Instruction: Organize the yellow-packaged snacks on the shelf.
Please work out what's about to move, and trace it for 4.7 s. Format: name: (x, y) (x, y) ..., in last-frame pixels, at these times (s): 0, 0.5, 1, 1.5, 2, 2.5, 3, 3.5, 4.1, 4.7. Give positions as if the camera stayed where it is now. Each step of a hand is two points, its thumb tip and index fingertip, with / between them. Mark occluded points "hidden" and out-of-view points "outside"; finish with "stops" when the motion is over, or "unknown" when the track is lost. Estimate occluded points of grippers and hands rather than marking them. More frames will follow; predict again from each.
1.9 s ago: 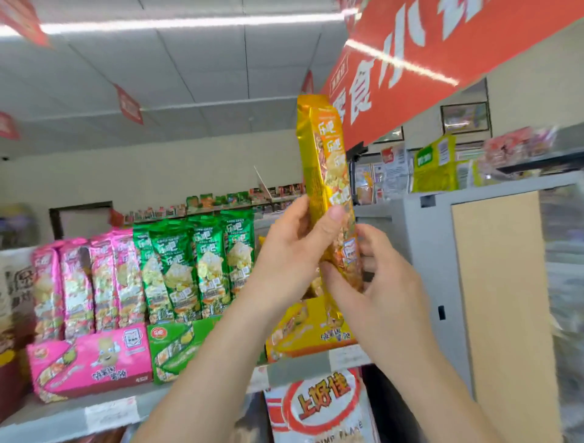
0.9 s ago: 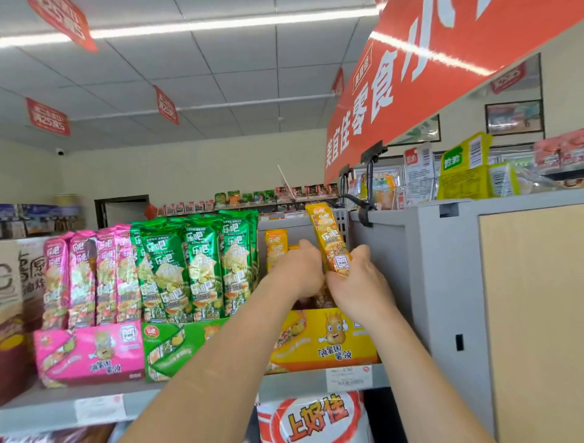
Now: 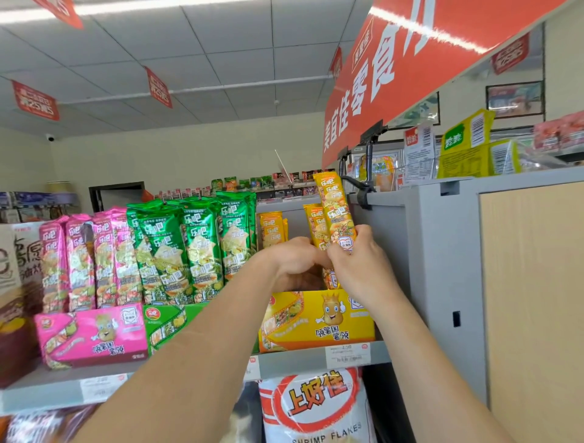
yellow snack pack: (338, 219) (338, 212) (340, 234) (343, 229) (343, 242) stops
yellow snack pack: (318, 233) (316, 228) (322, 232) (317, 246) stops
yellow snack pack: (272, 232) (272, 232) (272, 232) (286, 233) (309, 170) (239, 320) (108, 442) outside outside outside
left hand: (334, 270)/(333, 264) (325, 268)/(317, 223) (331, 262)/(335, 249) (304, 265)/(301, 247) (315, 219)/(322, 175) (266, 276)/(218, 229) (196, 310)/(184, 279) (128, 336)/(139, 330) (73, 351)/(84, 353) (86, 374)/(100, 362)
right hand: (332, 242)/(347, 237) (328, 248)/(345, 230) (329, 270)/(354, 264) (320, 274)/(329, 241) (327, 275)/(336, 232) (322, 385)/(315, 316) outside/(284, 395) outside outside outside

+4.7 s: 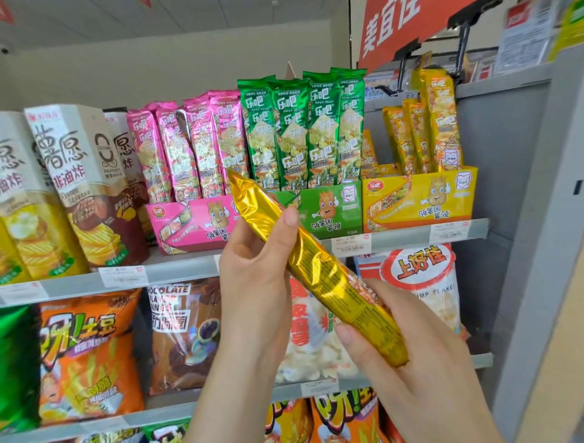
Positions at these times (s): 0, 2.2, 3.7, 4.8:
yellow snack pack: (318, 269) hidden outside (405, 128)
yellow snack pack: (368, 153) (368, 153) (368, 153) (375, 129)

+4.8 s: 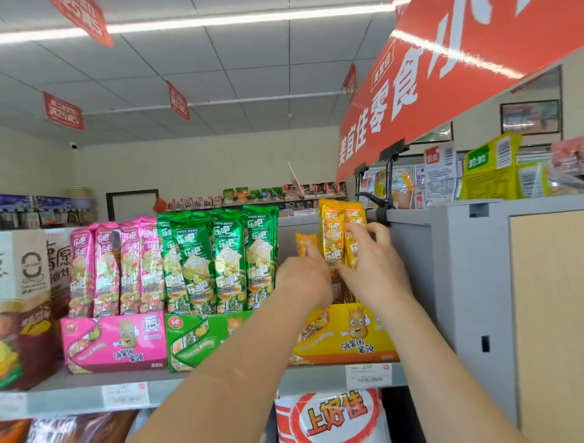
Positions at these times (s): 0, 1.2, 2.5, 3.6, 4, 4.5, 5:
yellow snack pack: (333, 248) hidden (291, 289) stops
yellow snack pack: (307, 247) (286, 261) (278, 410) (221, 434) (195, 402) (199, 388) (217, 342)
left hand: (321, 281)/(306, 251) (305, 276)/(262, 209) (269, 294)/(280, 284) (247, 357)/(264, 357) (205, 333)/(236, 320) (239, 386)/(264, 377) (181, 345)/(219, 326)
right hand: (338, 263)/(349, 222) (326, 258)/(320, 254) outside/(310, 401) outside outside outside outside

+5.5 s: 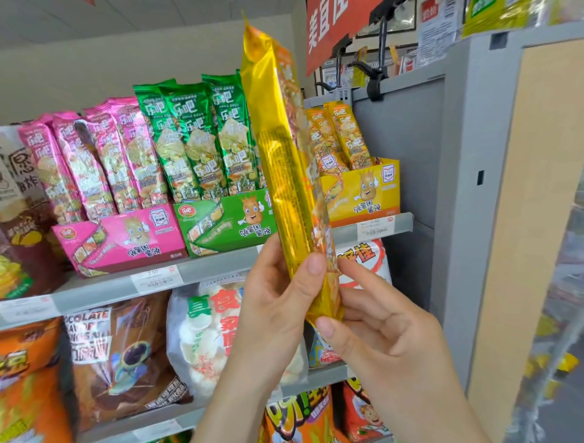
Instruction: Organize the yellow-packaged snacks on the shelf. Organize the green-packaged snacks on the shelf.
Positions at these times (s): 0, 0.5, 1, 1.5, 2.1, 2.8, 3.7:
yellow snack pack: (292, 178) (333, 209) (341, 214) (313, 21) (355, 117) (365, 128) (365, 128)
yellow display box: (356, 195) (356, 195) (356, 195) (374, 185) (350, 196) (374, 181) (361, 192)
left hand: (329, 259)/(326, 236) (353, 285)/(337, 240) (362, 211)/(351, 195) (377, 86)/(335, 55) (388, 150)/(334, 91) (387, 174)/(376, 146) (233, 133)/(222, 79)
right hand: (320, 337)/(330, 265) (336, 344)/(330, 268) (349, 346)/(385, 250) (388, 192)/(391, 151) (359, 198)/(373, 170) (389, 184)/(388, 158) (244, 164)/(269, 115)

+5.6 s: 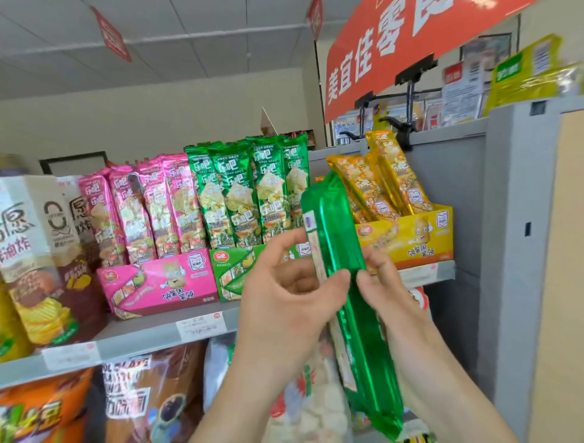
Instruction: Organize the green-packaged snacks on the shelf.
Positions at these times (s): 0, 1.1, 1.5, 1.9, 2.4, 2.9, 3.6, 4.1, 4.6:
green display box: (242, 271) (242, 271) (242, 271) (242, 271) (242, 271) (242, 271) (299, 263) (323, 254) (323, 254)
green snack pack: (349, 301) (343, 283) (343, 296) (332, 303) (351, 326) (345, 220) (339, 103) (296, 147) (300, 192)
left hand: (351, 277)/(325, 234) (316, 234)/(341, 224) (283, 226)/(308, 211) unknown
right hand: (330, 267)/(330, 261) (382, 347)/(343, 330) (368, 380)/(380, 325) (378, 435)/(371, 362) (366, 399)/(389, 361) unknown

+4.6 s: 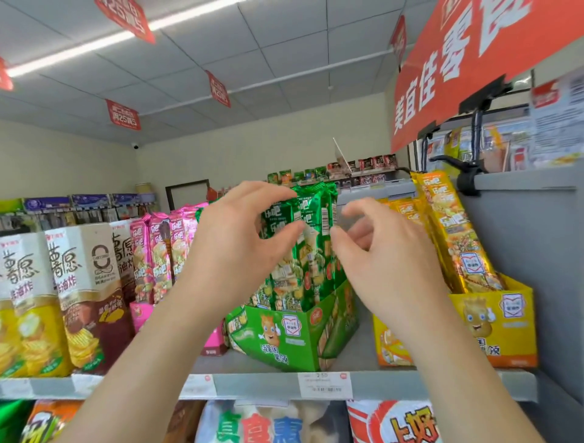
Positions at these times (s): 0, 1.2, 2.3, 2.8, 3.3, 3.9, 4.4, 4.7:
green snack pack: hidden (415, 271) (446, 433) outside (462, 411) (430, 374) (411, 386) (400, 392)
left hand: (303, 221)/(294, 190) (284, 206)/(288, 178) (387, 283)/(385, 283) (346, 270)/(389, 291) (512, 406)/(478, 360) (448, 399)/(412, 354) (400, 362)/(405, 347) (365, 333)/(414, 332)
right hand: (330, 223)/(335, 212) (426, 182)/(431, 134) outside unknown

